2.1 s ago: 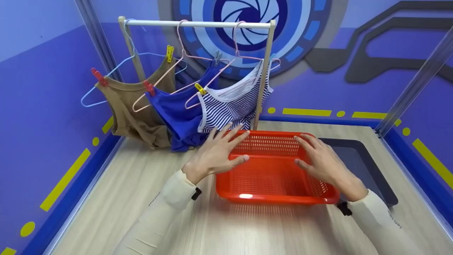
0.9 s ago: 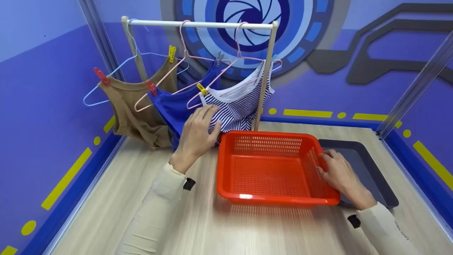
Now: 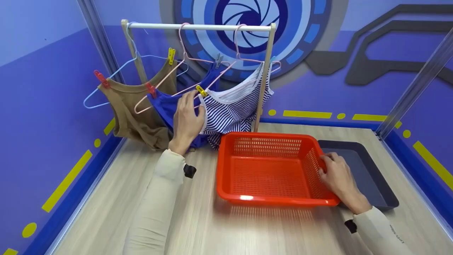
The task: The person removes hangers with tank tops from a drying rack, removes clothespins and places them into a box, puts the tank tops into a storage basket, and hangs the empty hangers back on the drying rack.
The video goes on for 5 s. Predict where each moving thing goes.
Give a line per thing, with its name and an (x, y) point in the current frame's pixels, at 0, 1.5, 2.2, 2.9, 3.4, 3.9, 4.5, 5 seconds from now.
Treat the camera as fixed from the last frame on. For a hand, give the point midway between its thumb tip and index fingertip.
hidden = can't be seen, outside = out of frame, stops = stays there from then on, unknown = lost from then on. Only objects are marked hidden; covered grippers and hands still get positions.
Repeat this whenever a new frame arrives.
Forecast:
pink wire hanger: (237, 70) (240, 71) (236, 62) (224, 60) (215, 65) (219, 72) (257, 86) (274, 104)
navy and white striped tank top: (234, 108) (236, 109) (231, 106) (223, 106) (215, 112) (219, 115) (244, 119) (253, 131)
light blue clothespin: (271, 66) (271, 64) (265, 56) (258, 47) (252, 47) (260, 52) (298, 72) (315, 95)
yellow clothespin: (202, 91) (207, 93) (201, 87) (186, 91) (171, 103) (169, 113) (199, 116) (218, 124)
left hand: (202, 101) (208, 105) (202, 99) (186, 102) (171, 115) (169, 124) (198, 127) (216, 134)

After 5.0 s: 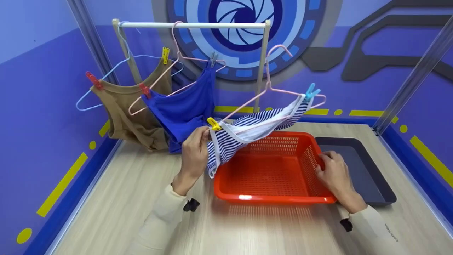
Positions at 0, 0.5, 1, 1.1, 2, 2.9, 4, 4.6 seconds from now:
pink wire hanger: (270, 103) (275, 121) (276, 135) (276, 137) stops
navy and white striped tank top: (249, 130) (250, 139) (249, 143) stops
light blue clothespin: (311, 93) (314, 115) (311, 132) (312, 135) (310, 137) (310, 135) (312, 135) (343, 131)
yellow clothespin: (214, 124) (223, 134) (227, 141) (228, 144) (228, 151) stops
left hand: (212, 134) (221, 142) (225, 149) (226, 151) (226, 157) stops
right hand: (320, 162) (320, 163) (321, 163) (321, 162) (324, 155) (317, 132) (321, 134) (346, 130)

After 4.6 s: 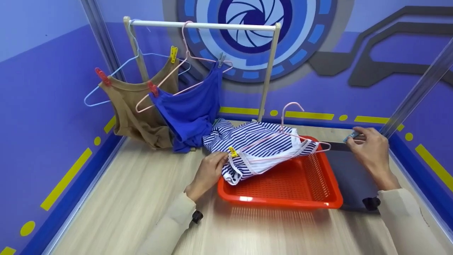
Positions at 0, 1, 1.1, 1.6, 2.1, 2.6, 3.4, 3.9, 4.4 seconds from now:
navy and white striped tank top: (255, 146) (255, 146) (255, 146) (255, 146) (255, 146) (254, 147) (245, 144) (256, 137) (255, 137)
light blue clothespin: (351, 137) (340, 162) (340, 163) (335, 171) stops
right hand: (352, 136) (341, 169) (342, 168) (346, 160) (342, 146) (313, 144) (248, 152) (233, 158) (234, 157)

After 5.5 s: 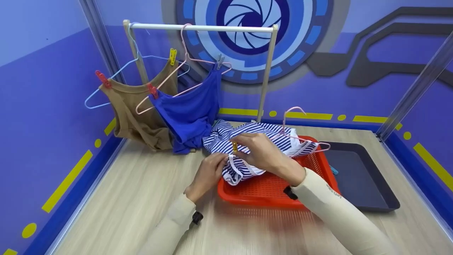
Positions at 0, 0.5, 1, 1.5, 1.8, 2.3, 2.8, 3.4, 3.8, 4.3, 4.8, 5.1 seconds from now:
pink wire hanger: (282, 144) (266, 144) (281, 145) stops
navy and white striped tank top: (248, 131) (251, 147) (255, 147) stops
yellow clothespin: (235, 147) (268, 133) (318, 126) (349, 128) (350, 135) (349, 154) (349, 169) (343, 168) stops
right hand: (235, 149) (265, 139) (316, 129) (345, 130) (348, 137) (346, 156) (348, 169) (347, 156) (339, 141) (318, 143) (312, 146) (312, 147)

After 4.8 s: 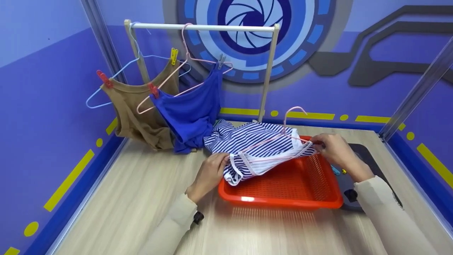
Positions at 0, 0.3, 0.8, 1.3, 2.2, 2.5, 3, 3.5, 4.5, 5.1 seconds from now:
pink wire hanger: (283, 145) (283, 144) (280, 144) (275, 142) (270, 142) (270, 141) (276, 147) (279, 149) stops
left hand: (232, 160) (232, 160) (230, 159) (226, 159) (222, 158) (222, 158) (226, 159) (229, 160) (253, 154) (246, 152)
right hand: (313, 147) (314, 147) (315, 145) (324, 139) (333, 144) (328, 151) (325, 150) (323, 155) stops

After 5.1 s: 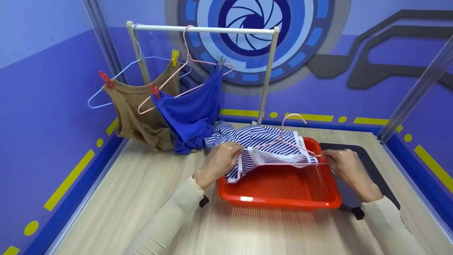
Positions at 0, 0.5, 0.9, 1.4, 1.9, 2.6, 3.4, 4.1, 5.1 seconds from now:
pink wire hanger: (280, 150) (282, 148) (284, 148) (284, 148) (281, 148) (280, 145) (263, 128) (231, 100) (216, 74)
left hand: (246, 153) (229, 149) (215, 151) (214, 156) (230, 152) (231, 151) (213, 141) (184, 128) (178, 105)

